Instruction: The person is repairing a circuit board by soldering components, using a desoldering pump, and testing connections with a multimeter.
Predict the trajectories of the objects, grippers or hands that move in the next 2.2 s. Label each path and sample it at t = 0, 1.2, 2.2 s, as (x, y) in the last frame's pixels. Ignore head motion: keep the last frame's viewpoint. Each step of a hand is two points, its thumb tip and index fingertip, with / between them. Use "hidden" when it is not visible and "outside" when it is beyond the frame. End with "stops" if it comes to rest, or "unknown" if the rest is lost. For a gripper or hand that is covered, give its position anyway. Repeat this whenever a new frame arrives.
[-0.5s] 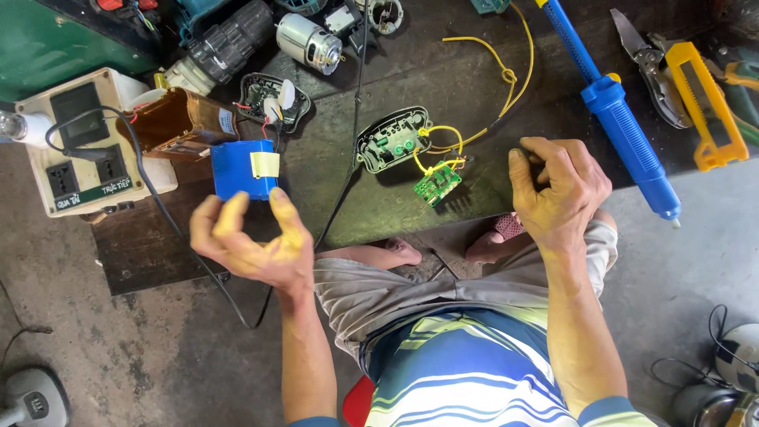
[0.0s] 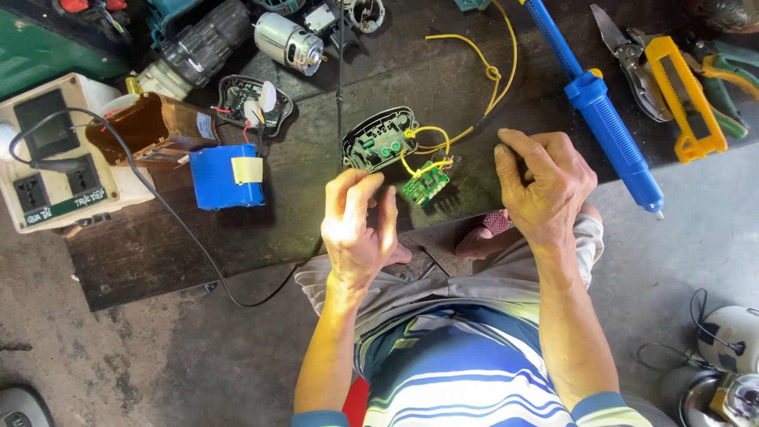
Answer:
small green circuit board with yellow wires: (425, 185) (419, 192) (420, 203)
left hand: (389, 189)/(381, 176) (403, 196)/(420, 183) (404, 202)/(419, 174)

